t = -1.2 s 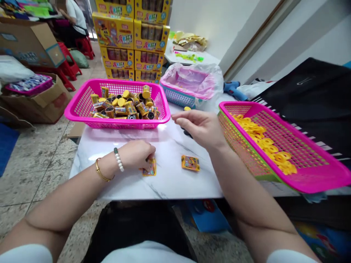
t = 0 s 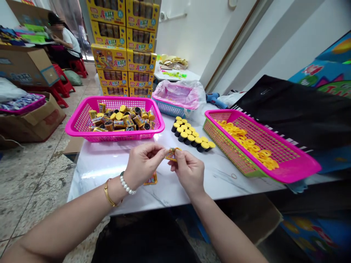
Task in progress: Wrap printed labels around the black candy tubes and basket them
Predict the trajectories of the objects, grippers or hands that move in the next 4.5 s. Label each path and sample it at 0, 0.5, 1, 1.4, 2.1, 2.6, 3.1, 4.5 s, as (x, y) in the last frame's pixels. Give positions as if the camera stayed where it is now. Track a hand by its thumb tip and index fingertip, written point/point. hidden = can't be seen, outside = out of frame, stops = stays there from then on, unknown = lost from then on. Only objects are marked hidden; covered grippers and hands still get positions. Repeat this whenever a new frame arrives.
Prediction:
yellow printed label sleeve: (171, 154) (174, 153) (174, 153) (175, 150) (173, 153) (171, 153) (169, 154) (165, 150)
black tube with yellow cap: (203, 147) (203, 147) (203, 147) (203, 147) (203, 147) (203, 147) (205, 145) (177, 152)
left hand: (168, 150)/(167, 155) (168, 153)/(165, 154) (168, 154)/(168, 156) (169, 154)/(168, 154) (167, 148)/(164, 153) (172, 157)/(169, 157) (165, 151)/(163, 154) (166, 145)/(160, 148)
right hand: (176, 148)/(170, 159) (177, 150)/(170, 160) (176, 150)/(168, 160) (175, 152)/(169, 163) (175, 154)/(170, 163) (171, 156)/(168, 164) (200, 147)/(205, 145) (173, 154)/(177, 149)

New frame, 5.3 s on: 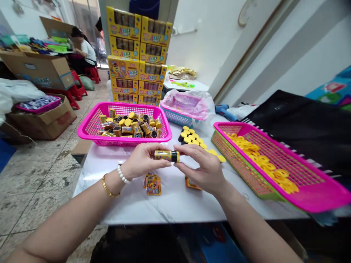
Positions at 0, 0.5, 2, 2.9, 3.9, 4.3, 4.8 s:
yellow printed label sleeve: (163, 156) (164, 154) (160, 119) hidden hidden hidden hidden
black tube with yellow cap: (172, 156) (166, 154) (159, 120) hidden hidden hidden hidden
yellow printed label sleeve: hidden hidden hidden (153, 179) (161, 151) (175, 149) (171, 152)
left hand: (173, 165)/(173, 153) (168, 157)/(167, 151) (162, 147)/(158, 154) (162, 148)/(157, 155) (160, 142)/(155, 152) (161, 142)/(161, 153) (168, 146)/(165, 153)
right hand: (175, 161)/(171, 149) (166, 161)/(169, 153) (165, 133)/(162, 121) (160, 174)/(158, 178) (164, 145)/(165, 157) (183, 142)/(179, 155) (178, 147)/(176, 157)

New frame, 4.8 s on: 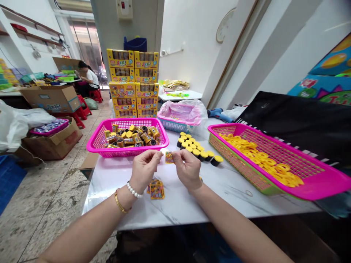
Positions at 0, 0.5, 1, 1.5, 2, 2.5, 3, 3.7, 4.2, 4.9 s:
yellow printed label sleeve: (169, 157) (167, 162) (178, 154) (170, 162) (171, 160) (166, 157) (167, 155) (167, 162) (163, 159) (162, 158)
black tube with yellow cap: (217, 161) (217, 161) (217, 161) (217, 161) (217, 161) (217, 161) (218, 160) (219, 159) (174, 159) (174, 157)
left hand: (163, 151)/(164, 158) (168, 154)/(164, 159) (165, 152)/(167, 158) (164, 152)/(165, 157) (168, 155)/(170, 162) (164, 156)/(163, 156) (163, 156)/(166, 154) (166, 160)/(165, 162) (161, 156)/(162, 157) (159, 154)/(160, 155)
right hand: (173, 152)/(175, 161) (171, 156)/(172, 163) (181, 146)/(177, 157) (175, 152)/(171, 162) (176, 153)/(173, 164) (163, 158)/(162, 160) (161, 159)/(161, 159) (217, 163)/(217, 157) (174, 160)/(175, 154) (178, 156)/(179, 154)

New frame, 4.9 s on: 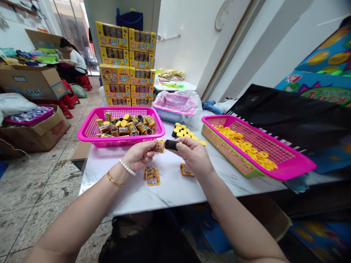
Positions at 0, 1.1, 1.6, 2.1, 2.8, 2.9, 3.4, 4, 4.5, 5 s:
yellow printed label sleeve: (159, 146) (157, 142) (160, 145) (157, 146) (160, 145) (159, 148) (165, 153) hidden hidden hidden
black tube with yellow cap: (172, 145) (174, 144) (169, 146) (164, 146) (161, 145) (161, 149) (166, 153) hidden hidden hidden
yellow printed label sleeve: hidden hidden hidden hidden hidden hidden hidden hidden (154, 165) (162, 153)
left hand: (156, 142)/(157, 143) (153, 139)/(154, 141) (160, 140)/(159, 145) (165, 152)/(164, 144) (165, 153)/(164, 146) (166, 152)/(164, 147) (165, 146)/(162, 151) (151, 148)/(152, 153) (159, 145)/(154, 154) (160, 151)/(159, 147)
right hand: (176, 143)/(176, 143) (177, 143)/(178, 140) (165, 147)/(172, 144) (163, 153)/(165, 140) (164, 149)/(165, 148) (164, 149)/(164, 147) (168, 153)/(168, 148) (158, 141)/(156, 141) (161, 161)/(161, 163) (164, 150)/(165, 146)

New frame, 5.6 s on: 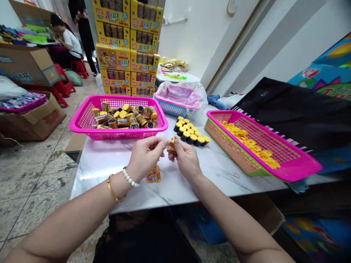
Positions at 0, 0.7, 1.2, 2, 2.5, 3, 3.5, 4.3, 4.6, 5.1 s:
yellow printed label sleeve: (172, 145) (171, 147) (166, 147) (166, 145) (165, 145) (166, 146) (172, 145) (163, 144) (168, 151) (167, 151)
black tube with yellow cap: (206, 140) (206, 140) (206, 140) (193, 144) (179, 146) (179, 148) (179, 146) (166, 145) (170, 152) (167, 151)
left hand: (168, 140)/(168, 147) (170, 137)/(163, 146) (170, 145)/(165, 148) (161, 143)/(163, 143) (162, 141)/(160, 143) (164, 141)/(161, 143) (170, 143)/(166, 137) (170, 149)/(168, 141) (172, 144)/(166, 149) (170, 137)/(166, 151)
right hand: (174, 138)/(167, 149) (174, 144)/(166, 152) (168, 151)/(168, 158) (197, 147)/(193, 138) (181, 146)/(179, 141) (178, 149)/(180, 145) (177, 153)/(179, 140) (169, 147)/(168, 147) (172, 158)/(168, 144) (168, 156)/(169, 151)

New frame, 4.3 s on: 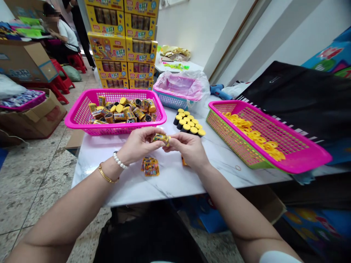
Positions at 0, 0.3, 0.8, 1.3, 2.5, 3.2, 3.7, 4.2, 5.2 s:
yellow printed label sleeve: (161, 139) (166, 147) (165, 146) (164, 146) hidden hidden hidden hidden hidden
black tube with yellow cap: (163, 140) (168, 147) (165, 146) (165, 146) hidden hidden hidden hidden hidden
yellow printed label sleeve: hidden hidden hidden hidden (164, 158) (171, 140) (170, 141) (164, 144) (163, 140)
black tube with yellow cap: (201, 134) (201, 134) (201, 134) (201, 134) (201, 134) (201, 134) (201, 134) (201, 134) (191, 137)
left hand: (168, 144)/(167, 136) (170, 139)/(165, 144) (168, 131)/(164, 146) (166, 132)/(164, 147) (160, 156)/(159, 157) (163, 134)/(162, 144) (170, 140)/(165, 142) (167, 139)/(161, 142) (160, 138)/(162, 139)
right hand: (167, 142)/(166, 142) (170, 153)/(166, 138) (166, 151)/(167, 146) (168, 146)/(169, 144) (166, 155)/(165, 159) (175, 135)/(172, 141) (170, 139)/(169, 143) (172, 138)/(170, 148) (197, 139)/(195, 131)

